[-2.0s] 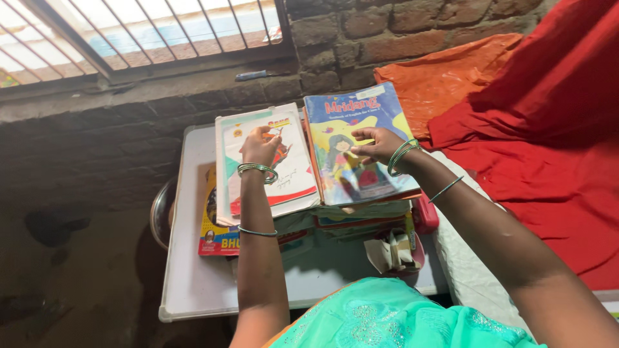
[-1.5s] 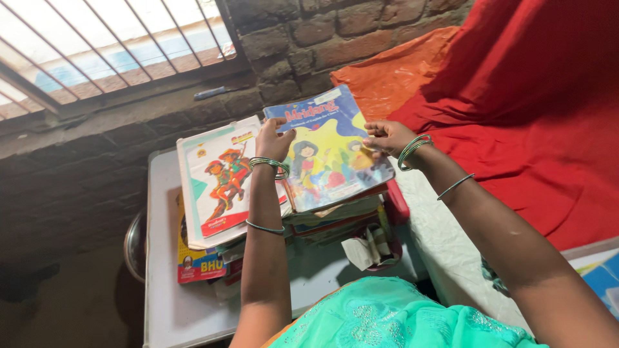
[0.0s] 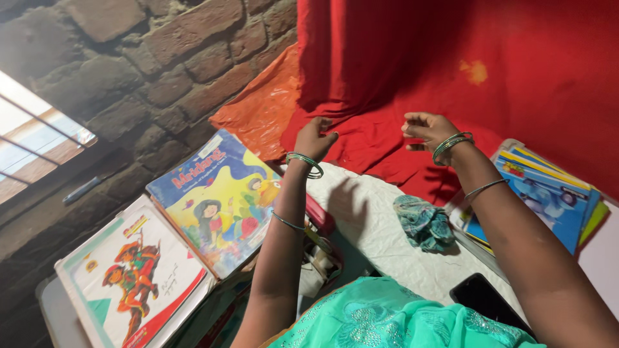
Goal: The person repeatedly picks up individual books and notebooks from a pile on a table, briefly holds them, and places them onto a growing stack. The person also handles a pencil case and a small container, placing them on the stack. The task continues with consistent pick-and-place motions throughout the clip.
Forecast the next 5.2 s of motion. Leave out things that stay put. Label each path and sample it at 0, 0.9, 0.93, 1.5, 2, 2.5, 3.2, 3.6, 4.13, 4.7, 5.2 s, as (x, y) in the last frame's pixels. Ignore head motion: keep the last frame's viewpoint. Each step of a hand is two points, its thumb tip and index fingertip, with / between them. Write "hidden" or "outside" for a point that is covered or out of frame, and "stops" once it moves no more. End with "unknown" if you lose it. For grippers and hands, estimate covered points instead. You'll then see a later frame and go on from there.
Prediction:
bunch of blue Excellent notebooks: (538, 203) (538, 203) (538, 203) (544, 218) (540, 217) (534, 184) (437, 139) (377, 135) (295, 143) (222, 173) (175, 218)
left hand: (335, 134)/(328, 121) (460, 180)/(459, 167) (463, 182)/(463, 170) (492, 214)/(489, 200) (492, 210)/(481, 190) (488, 185)/(487, 177) (404, 145)/(403, 132) (347, 144)/(343, 135) (266, 159)/(260, 147) (185, 197)/(178, 189) (125, 251)/(120, 244)
right hand: (405, 127)/(406, 117) (535, 171)/(539, 168) (542, 176)/(547, 173) (581, 211)/(604, 213) (581, 199)/(599, 218) (586, 164)/(591, 166) (476, 152)/(480, 138) (414, 144)/(418, 126) (330, 149)/(329, 131) (249, 178)/(244, 161) (193, 222)/(191, 210)

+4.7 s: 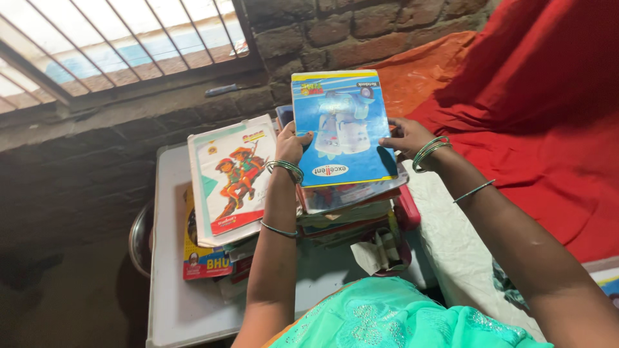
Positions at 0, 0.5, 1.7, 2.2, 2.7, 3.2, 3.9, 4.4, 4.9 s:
bunch of blue Excellent notebooks: (342, 128) (284, 148) (244, 174) stops
left hand: (312, 133)/(309, 124) (251, 155)/(248, 148) (224, 161)/(210, 157) (283, 131)/(274, 125) (349, 114)/(340, 106) (407, 115)/(398, 105) (495, 135)/(489, 123) (563, 169)/(559, 154) outside
right hand: (380, 142)/(378, 123) (313, 157)/(313, 147) (296, 161)/(289, 145) (342, 139)/(342, 121) (405, 129)/(408, 111) (462, 131)/(466, 115) (549, 153)/(558, 140) (616, 188)/outside outside

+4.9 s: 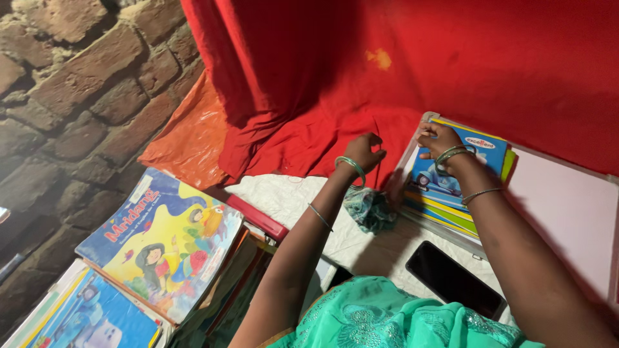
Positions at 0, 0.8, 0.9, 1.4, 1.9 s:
left hand: (384, 152)/(377, 143) (432, 175)/(425, 158) (433, 177)/(426, 157) (431, 167)/(428, 154) (424, 167)/(418, 148)
right hand: (418, 139)/(420, 127) (497, 169)/(509, 166) (496, 169)/(510, 165) (495, 161)/(500, 164) (488, 161)/(490, 161)

